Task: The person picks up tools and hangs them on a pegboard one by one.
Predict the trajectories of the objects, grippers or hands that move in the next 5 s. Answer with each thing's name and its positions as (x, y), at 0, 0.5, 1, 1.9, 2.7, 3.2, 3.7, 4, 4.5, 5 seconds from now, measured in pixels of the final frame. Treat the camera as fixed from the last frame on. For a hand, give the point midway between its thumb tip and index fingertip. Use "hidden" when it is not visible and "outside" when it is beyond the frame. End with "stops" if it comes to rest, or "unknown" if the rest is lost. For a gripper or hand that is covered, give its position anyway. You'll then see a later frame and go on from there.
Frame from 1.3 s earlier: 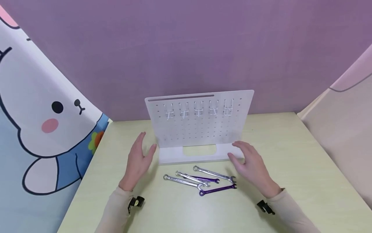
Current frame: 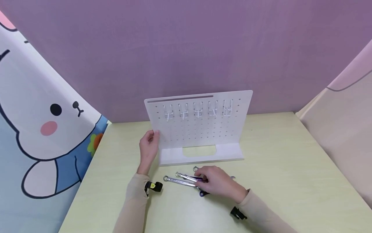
small silver wrench: (192, 179) (192, 179) (192, 178) (193, 176) (194, 170) (195, 165) (194, 164) (193, 161) (190, 159) (188, 156)
right hand: (193, 182) (189, 183) (189, 181) (191, 177) (190, 169) (192, 164) (191, 162) (189, 160) (185, 156) (182, 152)

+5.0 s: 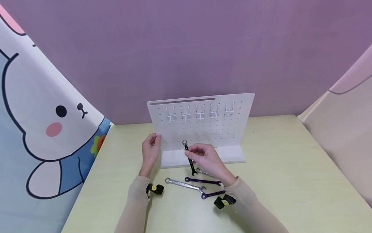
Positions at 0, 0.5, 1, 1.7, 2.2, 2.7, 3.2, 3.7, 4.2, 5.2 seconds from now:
small silver wrench: (189, 158) (186, 156) (184, 153) (181, 150) (179, 147) (178, 145) (178, 143) (177, 141) (176, 139) (175, 138)
right hand: (184, 154) (181, 150) (179, 148) (176, 143) (175, 140) (174, 138) (173, 135) (172, 134) (170, 132) (170, 130)

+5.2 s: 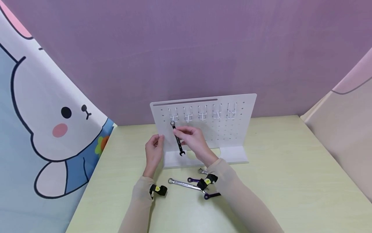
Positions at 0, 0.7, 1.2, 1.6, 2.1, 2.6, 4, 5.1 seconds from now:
small silver wrench: (178, 138) (178, 137) (176, 135) (176, 132) (176, 131) stops

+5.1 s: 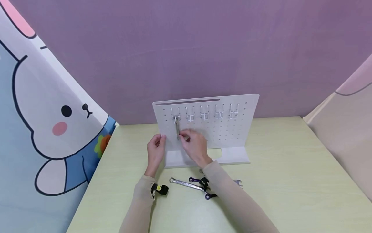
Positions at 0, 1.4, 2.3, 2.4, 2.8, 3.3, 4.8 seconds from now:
right hand: (178, 135) (179, 144) (181, 150) (181, 151) (182, 156) (185, 163) (186, 188)

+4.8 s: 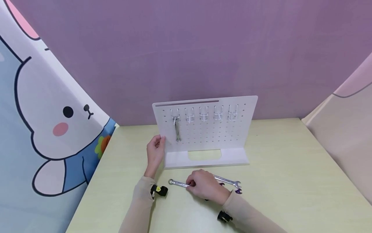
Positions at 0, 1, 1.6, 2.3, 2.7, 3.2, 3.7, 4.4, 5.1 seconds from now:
large silver wrench: (188, 186) (188, 189) (187, 188) (187, 182) (188, 178) (189, 170) (191, 170) (192, 169) (194, 164)
right hand: (185, 189) (185, 193) (184, 191) (185, 185) (185, 180) (185, 169) (186, 169) (187, 165) (189, 158)

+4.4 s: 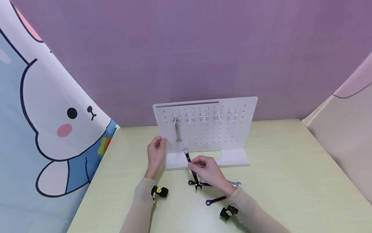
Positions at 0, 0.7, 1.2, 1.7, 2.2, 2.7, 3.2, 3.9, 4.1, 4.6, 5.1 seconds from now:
large silver wrench: (192, 170) (194, 165) (195, 162) (194, 161) (195, 161) (195, 160) (194, 157) (194, 153) (194, 152) (194, 151) (194, 149)
right hand: (188, 166) (190, 159) (190, 156) (191, 154) (192, 152) (192, 152) (191, 148) (192, 144) (191, 143) (190, 140) (190, 139)

